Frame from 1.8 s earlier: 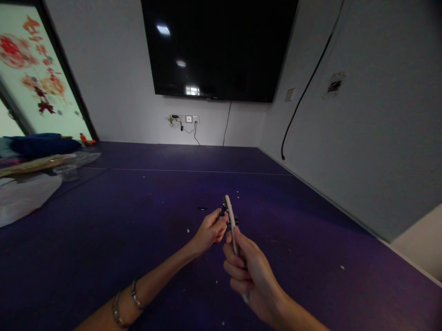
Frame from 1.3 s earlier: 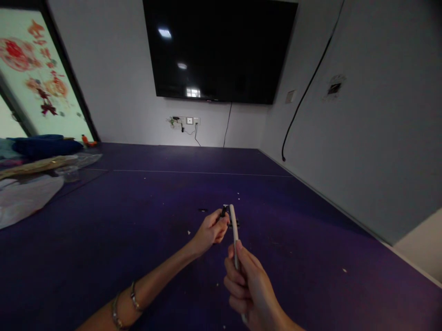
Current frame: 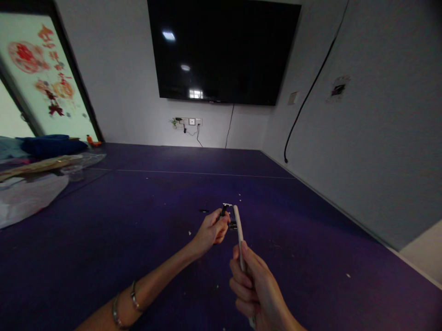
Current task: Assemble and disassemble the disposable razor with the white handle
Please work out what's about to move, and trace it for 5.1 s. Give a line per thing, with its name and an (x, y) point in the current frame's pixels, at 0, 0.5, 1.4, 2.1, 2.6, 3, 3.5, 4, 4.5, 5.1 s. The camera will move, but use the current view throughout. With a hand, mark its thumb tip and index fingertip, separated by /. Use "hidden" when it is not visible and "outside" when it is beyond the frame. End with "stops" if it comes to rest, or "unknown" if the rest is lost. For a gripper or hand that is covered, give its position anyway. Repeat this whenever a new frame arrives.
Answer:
razor handle with white and black grip: (221, 217) (219, 223) (216, 231) (220, 231) (222, 238) (217, 232) (218, 235) (219, 236) (210, 220) (206, 213)
white toothbrush: (242, 259) (258, 209) (246, 218) (250, 210) (244, 217) (248, 217) (244, 219) (242, 220) (254, 207) (245, 243)
left hand: (231, 217)/(227, 221) (227, 218)/(225, 225) (225, 232)/(222, 240) (229, 228)/(223, 237) (232, 234)/(224, 244) (228, 228)/(220, 240) (230, 230)/(222, 242) (230, 232)/(224, 242) (221, 217)/(214, 228) (216, 212)/(208, 222)
right hand: (241, 242)/(234, 258) (255, 212)/(249, 209) (241, 220)/(247, 231) (245, 212)/(251, 223) (238, 216)/(244, 227) (241, 216)/(251, 229) (237, 217)/(247, 231) (236, 218)/(245, 232) (249, 209)/(247, 209) (240, 226)/(244, 238)

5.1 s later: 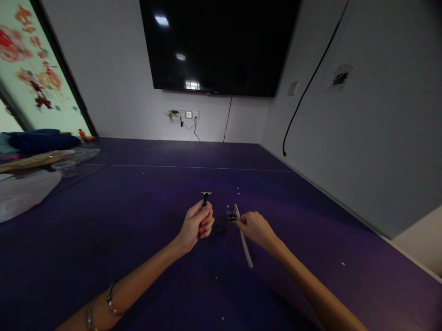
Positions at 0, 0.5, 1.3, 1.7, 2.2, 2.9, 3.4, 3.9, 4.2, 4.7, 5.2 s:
razor handle with white and black grip: (204, 207) (206, 207) (207, 211) (211, 216) (214, 219) (213, 219) (218, 222) (222, 224) stops
white toothbrush: (243, 236) (224, 240) stops
black razor cartridge: hidden hidden hidden hidden hidden (234, 207) (231, 203) (225, 208) stops
left hand: (214, 205)/(206, 216) (215, 207)/(208, 217) (216, 211)/(210, 219) (218, 216)/(213, 225) (221, 221)/(216, 228) (220, 220)/(215, 228) (221, 222)/(227, 222) (229, 229)/(228, 226) stops
right hand: (238, 219)/(242, 230) (225, 225)/(227, 230) (239, 211)/(237, 213) (235, 216)/(231, 215) (236, 217)/(233, 217) (240, 209)/(233, 207) (237, 205)/(231, 201) (232, 209)/(224, 202) (232, 210)/(223, 203) (233, 210)/(223, 203) (234, 210)/(228, 201)

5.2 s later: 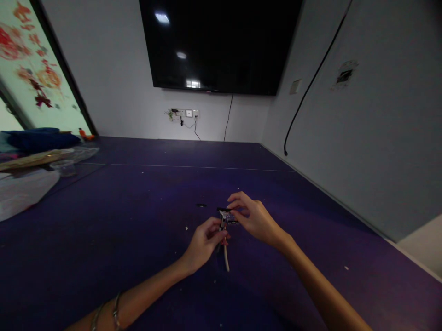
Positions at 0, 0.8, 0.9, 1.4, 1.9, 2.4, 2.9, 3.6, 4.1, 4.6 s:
razor handle with white and black grip: (222, 226) (222, 224) (222, 223) (210, 222) (212, 219) (213, 227) (211, 231) stops
black razor cartridge: (201, 205) (201, 205) (201, 205) (201, 205) (201, 205) (201, 205) (201, 205) (201, 205) (202, 205) (224, 206)
black razor cartridge: (224, 210) (223, 208) (223, 207) (206, 200) (211, 196) (215, 211) stops
left hand: (228, 230)/(226, 229) (228, 229)/(228, 227) (227, 228)/(228, 227) (218, 216)/(210, 218) (214, 210)/(213, 215) (190, 194)/(195, 208) (192, 195)/(195, 208) (198, 206)/(200, 204) (200, 206)/(200, 207) (221, 209)/(221, 207)
right hand: (233, 212)/(227, 203) (234, 211)/(229, 205) (233, 211)/(226, 201) (217, 231)/(221, 236) (213, 229)/(215, 238) (215, 231)/(217, 239) (213, 237)/(215, 239) (239, 219)/(245, 230) (244, 217)/(248, 226) (237, 207)/(232, 206)

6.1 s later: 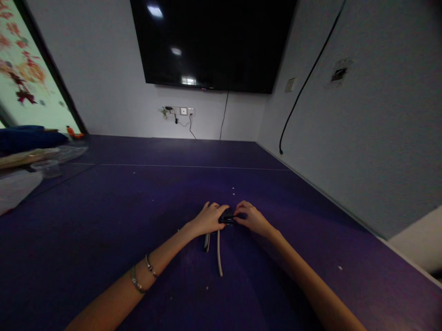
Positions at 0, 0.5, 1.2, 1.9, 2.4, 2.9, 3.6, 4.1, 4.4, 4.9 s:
razor handle with white and black grip: (207, 238) (207, 238) (207, 238) (207, 238) (205, 235) (211, 229) (279, 224) (294, 234) (294, 235) (305, 248)
white toothbrush: (218, 247) (218, 247) (218, 247) (218, 247) (218, 247) (218, 247) (218, 244) (219, 243) (219, 239) (245, 247)
black razor cartridge: (208, 214) (208, 214) (208, 214) (208, 214) (207, 213) (214, 204) (268, 204) (282, 215) (283, 216) (286, 220)
left hand: (223, 225)/(230, 208) (224, 225)/(230, 208) (224, 225)/(230, 209) (213, 234)/(206, 238) (213, 235)/(205, 239) (215, 230)/(210, 232) (225, 244)/(219, 246) (221, 240)/(215, 242) (219, 235)/(215, 239) (244, 244)/(239, 244)
right hand: (236, 218)/(234, 218) (234, 218)/(231, 218) (235, 219)/(231, 218) (240, 211)/(234, 209) (230, 216)/(225, 211) (217, 225)/(215, 220) (275, 217)/(273, 216) (292, 229)/(291, 234) (294, 227)/(291, 229) (242, 224)/(243, 218)

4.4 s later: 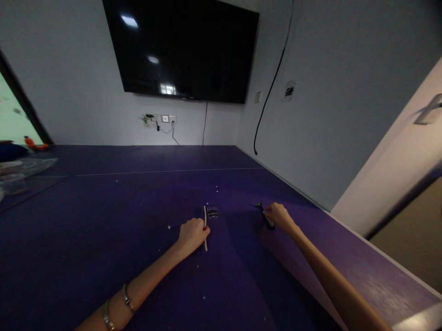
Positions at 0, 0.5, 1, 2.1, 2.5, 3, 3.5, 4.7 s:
white toothbrush: (205, 228) (226, 227) (264, 208) (277, 219) stops
clear plastic cartridge case: (213, 213) (213, 213) hidden (212, 213) (232, 217) (255, 209) hidden hidden
left hand: (206, 227)/(202, 232) (226, 229)/(223, 231) (224, 221)/(222, 217) (209, 218)/(212, 205) (228, 224)/(230, 206) (227, 223)/(228, 205) (214, 219)/(216, 207) (182, 214)/(183, 204)
right hand: (268, 213)/(266, 215) (224, 213)/(225, 209) (261, 198)/(258, 200) (271, 208)/(273, 214) (241, 227)/(235, 207) (258, 218)/(250, 204) unknown

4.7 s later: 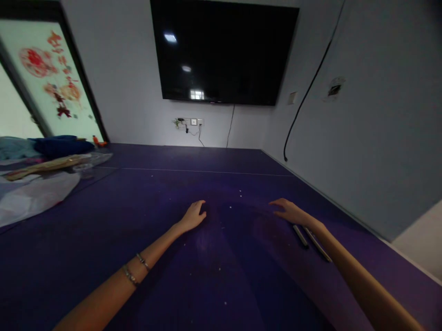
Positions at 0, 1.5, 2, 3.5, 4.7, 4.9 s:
razor handle with white and black grip: (300, 234) (300, 234) hidden (256, 213) (216, 225) (217, 225)
black razor cartridge: (287, 217) (287, 217) hidden (246, 200) hidden hidden
left hand: (205, 212)/(207, 203) (194, 214)/(196, 206) (194, 213)/(196, 206) (253, 211)/(251, 222) (219, 215)/(216, 216) (221, 217)/(217, 216)
right hand: (275, 212)/(268, 204) (248, 218)/(247, 210) (278, 209)/(275, 203) (261, 220)/(261, 224) (301, 230)/(301, 235) (310, 232)/(313, 239)

